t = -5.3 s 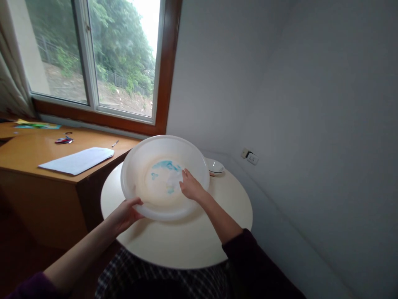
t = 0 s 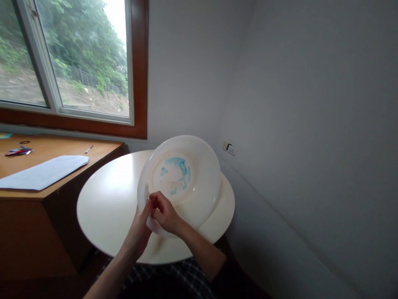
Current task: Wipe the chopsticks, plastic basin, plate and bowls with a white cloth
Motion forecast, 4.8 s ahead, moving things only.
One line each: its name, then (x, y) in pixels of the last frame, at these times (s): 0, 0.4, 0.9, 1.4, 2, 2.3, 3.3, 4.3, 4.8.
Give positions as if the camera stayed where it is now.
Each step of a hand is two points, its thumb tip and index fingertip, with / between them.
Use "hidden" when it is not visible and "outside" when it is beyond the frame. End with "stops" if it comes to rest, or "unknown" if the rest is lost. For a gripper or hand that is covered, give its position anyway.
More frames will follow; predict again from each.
white plastic basin: (178, 183) (176, 183) (176, 186) (177, 188) (174, 188) (168, 186) (145, 186) (137, 185) (139, 185)
white cloth: (151, 218) (136, 190) (133, 179) (158, 147) (214, 170) (210, 179) (189, 168) (158, 201) (120, 229)
left hand: (151, 198)/(159, 194) (154, 199)/(150, 185) (152, 214)/(147, 197) (153, 215)/(149, 196) (153, 219)/(147, 206) (151, 221)/(139, 206) (117, 174)/(114, 165) (102, 186)/(99, 181) unknown
right hand: (150, 212)/(150, 204) (140, 195)/(139, 181) (136, 184)/(124, 176) (163, 149)/(157, 145) (215, 171)/(217, 173) (211, 181)/(209, 181) (194, 175)/(199, 165) (168, 211)/(161, 195) (130, 234)/(126, 231)

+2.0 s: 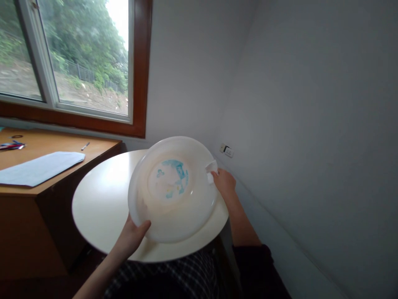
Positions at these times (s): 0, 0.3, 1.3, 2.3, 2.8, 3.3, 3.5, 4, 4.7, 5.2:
white plastic basin: (172, 187) (167, 186) (144, 184) (135, 184) (137, 183) (139, 182) (136, 178) (141, 176) (136, 174) (133, 159)
white cloth: (211, 171) (207, 179) (188, 169) (156, 199) (118, 226) (183, 206) (189, 195) (151, 167) (161, 147) (141, 165)
left hand: (150, 217)/(145, 205) (148, 219)/(136, 205) (116, 171)/(113, 162) (100, 184)/(96, 178) unknown
right hand: (213, 172)/(214, 174) (208, 182)/(206, 182) (192, 176)/(197, 165) (165, 209)/(159, 194) (128, 232)/(124, 229) (188, 206)/(185, 208) (192, 195)/(191, 196) (156, 174)/(154, 165) (151, 153)/(157, 139) (185, 159)/(170, 160)

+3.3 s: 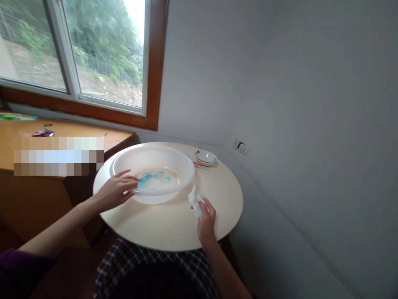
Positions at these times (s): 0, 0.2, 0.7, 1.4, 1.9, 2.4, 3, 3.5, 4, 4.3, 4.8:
white plastic basin: (153, 174) (150, 170) (156, 167) (153, 165) (149, 149) (145, 134) (154, 136) (165, 146) (155, 153) (148, 145) (148, 153)
white cloth: (195, 201) (202, 191) (166, 159) (176, 139) (156, 157) (129, 180) (137, 170) (144, 166) (196, 120) (187, 136) (165, 175)
left hand: (137, 192)/(138, 194) (137, 180)/(135, 185) (140, 161)/(136, 176) (124, 160)/(125, 178) unknown
right hand: (200, 201)/(197, 203) (205, 191)/(203, 191) (171, 167)/(169, 157) (167, 145)/(172, 132) (199, 154)/(183, 153) (180, 167)/(136, 166) (174, 174)/(133, 183) (111, 203)/(118, 166) (196, 123)/(190, 122) (203, 171)/(197, 164) (161, 190)/(160, 166)

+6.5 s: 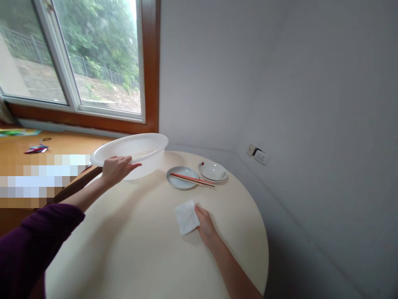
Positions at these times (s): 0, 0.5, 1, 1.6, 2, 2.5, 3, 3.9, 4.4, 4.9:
white cloth: (187, 217) (187, 217) (186, 218) (186, 216) (164, 211) (154, 210) (155, 212) (155, 212) (157, 212) (155, 204)
pair of red-brown chopsticks: (193, 179) (193, 179) (193, 179) (193, 179) (193, 179) (193, 179) (192, 181) (220, 196) (217, 197) (223, 205)
left hand: (141, 165)/(127, 168) (143, 172)/(132, 174) (141, 176)/(139, 168) (182, 208)/(180, 209) (164, 201)/(161, 201) (162, 196)/(159, 196) (162, 196)/(158, 197) (161, 196)/(158, 197) (161, 197)/(160, 198) (157, 193)/(155, 192)
right hand: (192, 204)/(188, 209) (193, 204)/(188, 209) (192, 204)/(187, 208) (192, 203)/(185, 206) (193, 203)/(184, 209) (182, 184)/(179, 181) (188, 180)/(185, 178) (225, 200)/(220, 195) (216, 198)/(214, 190) (182, 198)/(180, 189)

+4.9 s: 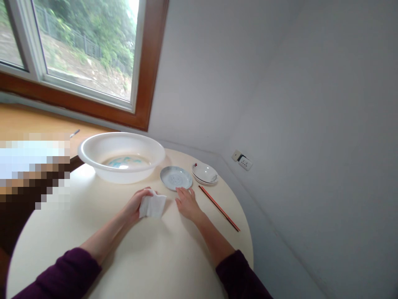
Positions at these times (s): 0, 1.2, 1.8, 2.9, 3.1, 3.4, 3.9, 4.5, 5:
white cloth: (153, 206) (169, 195) (158, 204) (168, 228) (179, 225) (165, 224) (180, 217) (184, 224) (178, 226)
pale blue patterned plate: (177, 179) (169, 215) (173, 212) (170, 214) (172, 211) (174, 206) (178, 205) (179, 210) (175, 210)
left hand: (155, 194)/(153, 193) (152, 181)/(158, 187) (153, 198)/(157, 199) (152, 195)/(155, 199) (153, 193)/(154, 192) (154, 198)/(154, 197) (157, 197)/(155, 196) (157, 200)/(160, 196) (169, 239)/(170, 219)
right hand: (176, 199)/(174, 189) (177, 206)/(169, 190) (157, 211)/(157, 201) (173, 240)/(164, 235) (182, 233)/(177, 232) (168, 234)/(163, 226) (183, 224)/(180, 224) (188, 232)/(184, 230) (183, 232)/(180, 230)

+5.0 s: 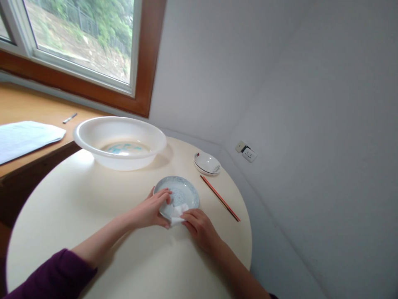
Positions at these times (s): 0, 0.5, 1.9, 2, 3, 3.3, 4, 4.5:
white cloth: (178, 214) (187, 202) (189, 170) (190, 165) (158, 197) (172, 190) (178, 185) (159, 203)
pale blue patterned plate: (176, 199) (177, 195) (164, 188) (163, 189) (161, 191) stops
left hand: (169, 227)/(170, 208) (168, 202)/(163, 202) (147, 174)/(160, 171) (147, 174)/(160, 171) (143, 173)/(160, 174) (143, 173)/(159, 175) (146, 179)/(152, 176) (143, 179)/(151, 176)
right hand: (184, 221)/(180, 218) (195, 203)/(194, 207) (195, 170)/(190, 178) (194, 168)/(188, 172) (153, 226)/(151, 203) (164, 210)/(166, 190) (175, 194)/(175, 183) (150, 234)/(152, 208)

